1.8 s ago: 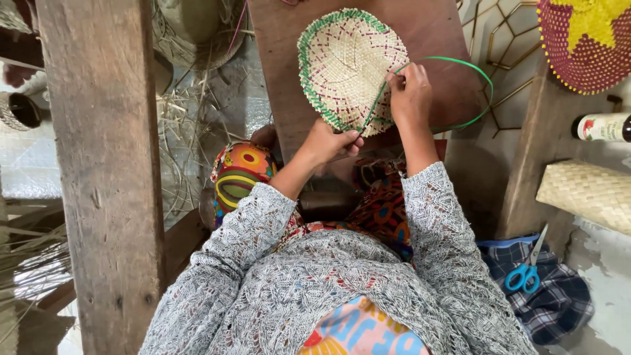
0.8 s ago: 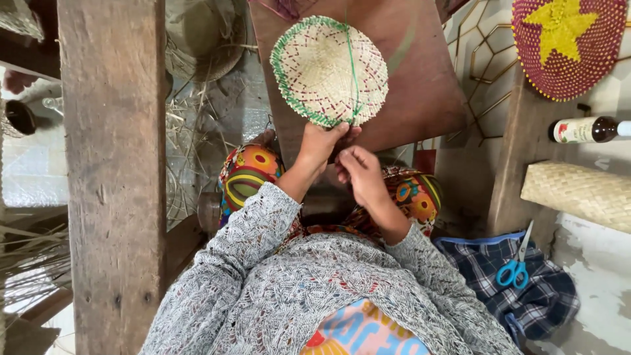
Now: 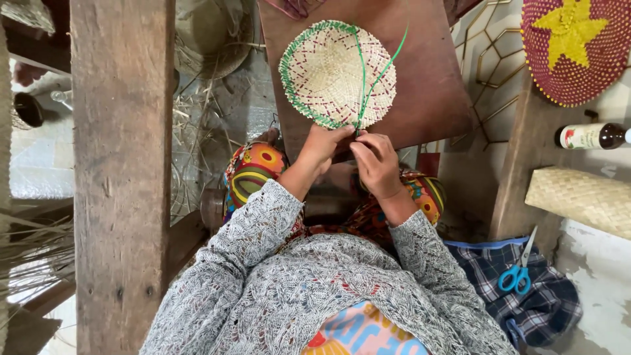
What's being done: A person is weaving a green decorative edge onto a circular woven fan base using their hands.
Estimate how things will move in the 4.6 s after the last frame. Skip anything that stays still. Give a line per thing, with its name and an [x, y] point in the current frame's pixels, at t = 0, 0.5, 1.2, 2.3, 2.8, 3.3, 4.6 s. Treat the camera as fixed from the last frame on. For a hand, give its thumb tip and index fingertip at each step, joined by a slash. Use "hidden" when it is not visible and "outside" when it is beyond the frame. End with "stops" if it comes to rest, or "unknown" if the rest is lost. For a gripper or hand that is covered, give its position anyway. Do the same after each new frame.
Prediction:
long green weaving strip: [369, 93] [370, 96] [345, 145] [336, 168] [335, 166] stops
left hand: [355, 130]/[347, 124] [357, 133]/[349, 125] [355, 128]/[350, 124] [367, 129]/[358, 116] [363, 129]/[358, 119] [363, 129]/[359, 122] [371, 133]/[363, 125]
right hand: [356, 144]/[350, 142] [357, 140]/[355, 140] [294, 263]/[286, 265] [351, 166]/[354, 155] [350, 168]/[352, 156] [352, 164]/[352, 153] [358, 144]/[356, 144]

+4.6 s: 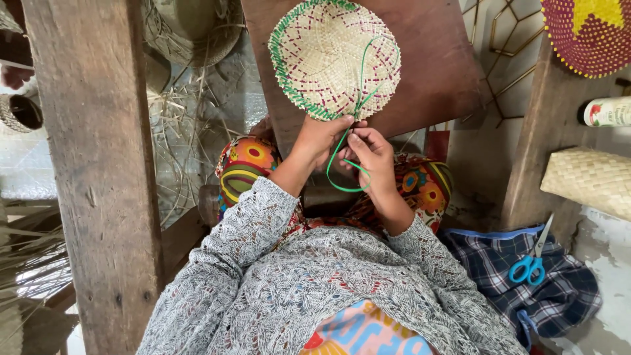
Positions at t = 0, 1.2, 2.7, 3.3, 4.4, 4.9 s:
round woven straw fan base: [335, 60] [338, 59] [343, 61] [349, 60] [337, 55] [336, 56]
long green weaving strip: [332, 158] [329, 159] [374, 151] [368, 147] [378, 180] [377, 177]
left hand: [365, 122]/[356, 115] [358, 116]/[347, 105] [357, 111]/[349, 94] [372, 124]/[355, 98] [349, 115]/[342, 121] [351, 118]/[343, 125]
right hand: [351, 135]/[350, 135] [353, 133]/[353, 135] [318, 197]/[304, 193] [363, 116]/[368, 116] [358, 104]/[353, 97] [356, 106]/[351, 107]

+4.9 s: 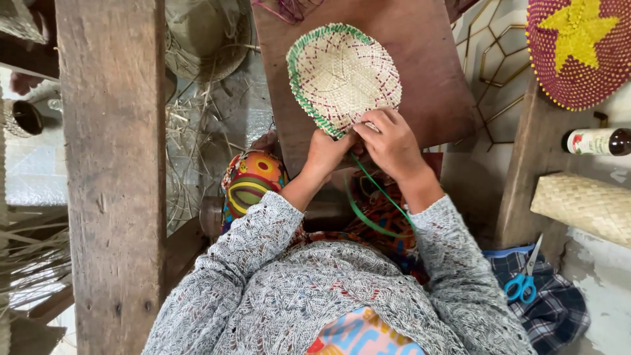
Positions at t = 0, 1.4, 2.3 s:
round woven straw fan base: [344, 79] [357, 84] [364, 97]
long green weaving strip: [380, 192] [332, 229] [349, 238]
left hand: [355, 136]/[347, 143] [365, 132]/[359, 130] [365, 141]/[360, 138]
right hand: [362, 125]/[357, 126] [350, 169]/[343, 170] [332, 171]/[339, 183]

